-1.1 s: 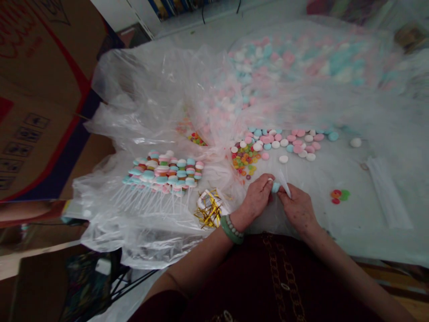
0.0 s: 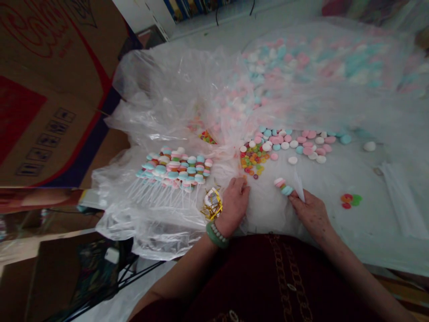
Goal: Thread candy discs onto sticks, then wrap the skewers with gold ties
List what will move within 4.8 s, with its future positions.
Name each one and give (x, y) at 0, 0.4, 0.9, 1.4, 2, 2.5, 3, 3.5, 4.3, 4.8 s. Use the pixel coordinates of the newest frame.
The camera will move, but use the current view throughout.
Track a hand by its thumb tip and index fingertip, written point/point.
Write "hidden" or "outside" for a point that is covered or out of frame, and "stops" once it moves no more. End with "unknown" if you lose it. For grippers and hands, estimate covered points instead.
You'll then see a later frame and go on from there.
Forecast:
pastel candy skewer: (284, 187) (283, 187) (282, 187) (281, 186) (275, 192) (275, 189) (274, 185) (293, 178) (303, 173) (318, 175)
bundle of white sticks: (299, 189) (299, 187) (298, 187) (297, 188) (292, 196) (294, 196) (289, 190) (314, 185) (326, 182) (343, 186)
left hand: (248, 187)/(251, 185) (247, 184)/(247, 181) (248, 184)/(246, 182) (256, 179)/(258, 178) (267, 182)/(264, 182) (269, 177)/(267, 179) (271, 172)/(271, 174) (282, 161)/(282, 161) (292, 157)/(293, 153) (297, 169)/(300, 165)
right hand: (291, 196)/(292, 203) (290, 196)/(290, 202) (289, 196)/(289, 201) (290, 196)/(287, 200) (286, 202)/(280, 202) (286, 201)/(280, 201) (281, 193)/(276, 196) (298, 189)/(295, 194) (307, 186)/(309, 191) (319, 188)/(321, 192)

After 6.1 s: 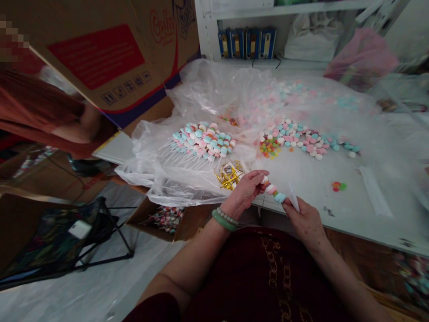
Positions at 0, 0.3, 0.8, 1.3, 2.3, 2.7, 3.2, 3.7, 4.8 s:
pastel candy skewer: (274, 192) (268, 191) (269, 185) (274, 185) (270, 184) (268, 189) (273, 184) (269, 185) (256, 175)
bundle of white sticks: (294, 200) (286, 198) (286, 193) (290, 193) (287, 193) (274, 192) (292, 190) (282, 186) (276, 177)
white marshmallow disc: (265, 180) (257, 177) (260, 172) (265, 172) (265, 173) (271, 178) (266, 178) (265, 179) (250, 169)
left hand: (267, 174)/(269, 174) (258, 172)/(258, 172) (261, 169)/(262, 168) (267, 170)/(267, 168) (266, 170)/(267, 170) (273, 174)/(273, 175) (269, 172)/(270, 176) (269, 174)/(269, 177) (251, 164)/(256, 167)
right hand: (285, 204)/(283, 208) (278, 202)/(277, 207) (279, 196)/(279, 202) (282, 196)/(280, 200) (279, 197)/(276, 201) (272, 197)/(269, 202) (282, 193)/(281, 200) (276, 191)/(275, 198) (261, 184)/(266, 189)

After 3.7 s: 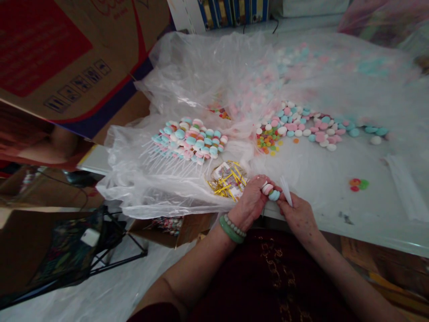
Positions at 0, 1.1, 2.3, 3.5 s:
pastel candy skewer: (270, 191) (253, 183) (189, 145) hidden
bundle of white sticks: (286, 191) (278, 184) (203, 160) (294, 180)
white marshmallow disc: (265, 185) (246, 177) hidden hidden
left hand: (269, 180)/(269, 183) (245, 171)/(252, 174) (193, 157)/(198, 165) (268, 164)/(262, 168)
right hand: (278, 199)/(278, 205) (259, 194)/(267, 197) (189, 172)/(192, 165) (278, 173)/(271, 181)

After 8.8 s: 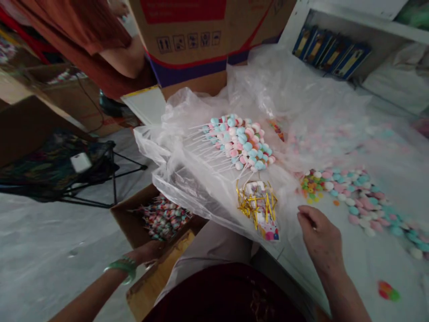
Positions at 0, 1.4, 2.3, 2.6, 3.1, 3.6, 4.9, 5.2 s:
pile of gold twist ties: (257, 204) (253, 204) (265, 193) (268, 194) (280, 193) (279, 187) stops
stack of printed clear wrappers: (269, 229) (264, 230) hidden hidden hidden (283, 223) (281, 207) (282, 207)
right hand: (301, 215)/(296, 209) (258, 199)/(259, 188) (265, 197)/(264, 184) (273, 197)/(271, 185) (258, 189)/(252, 184) (290, 200)/(284, 201) outside outside

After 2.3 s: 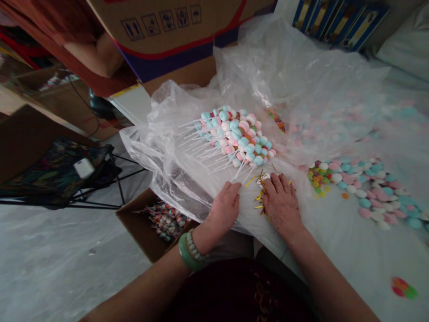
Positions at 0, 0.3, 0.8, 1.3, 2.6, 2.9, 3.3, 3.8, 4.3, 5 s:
pile of gold twist ties: (266, 191) (269, 191) (282, 190) (282, 185) stops
stack of printed clear wrappers: hidden hidden hidden (288, 219) (309, 210) (312, 213) (302, 207) stops
dark brown cloth: hidden hidden hidden hidden outside outside outside (415, 240) (354, 222) (369, 267)
small bunch of red, orange and green gummy discs: (404, 288) (404, 288) (404, 288) (404, 288) (404, 288) (404, 288) (404, 288) (404, 288) (404, 288) (410, 274)
left hand: (236, 193)/(243, 187) (239, 197)/(244, 187) (239, 194)/(246, 192) (244, 200)/(248, 203) (322, 220)/(315, 215) (327, 229)/(319, 226) outside/(421, 268) (401, 230)/(394, 220) (336, 185)/(336, 196) (359, 229)/(363, 251)
right hand: (266, 194)/(264, 181) (274, 195)/(272, 182) (257, 188)/(251, 182) (292, 198)/(286, 199) outside outside outside (395, 205)/(383, 199) (403, 260)/(392, 242) (399, 281)/(400, 283)

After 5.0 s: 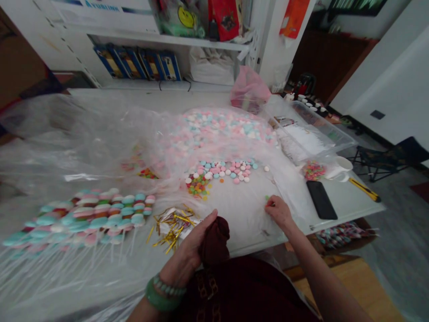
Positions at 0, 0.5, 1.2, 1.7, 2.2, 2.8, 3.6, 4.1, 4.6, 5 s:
stack of printed clear wrappers: (190, 227) (190, 227) (190, 227) (190, 227) (190, 227) (190, 227) (190, 227) (194, 242) (179, 249) (188, 245)
dark brown cloth: (215, 241) (215, 244) (210, 242) (213, 231) (212, 232) (219, 221) (278, 210) stops
left hand: (219, 213)/(224, 226) (218, 215)/(224, 227) (216, 217)/(218, 230) (219, 215)/(217, 229) (216, 216)/(216, 226) (228, 205)/(230, 213) (157, 255)/(158, 257) (139, 275)/(149, 270) (171, 253)/(173, 233) (178, 248)/(180, 232)
right hand: (269, 206)/(270, 207) (271, 198)/(266, 197) (272, 207)/(265, 205) (310, 182)/(304, 180) (336, 151)/(332, 154) (227, 214)/(225, 206) (227, 221)/(225, 214) (196, 230)/(197, 223) (185, 230)/(186, 229) (191, 239)/(196, 228)

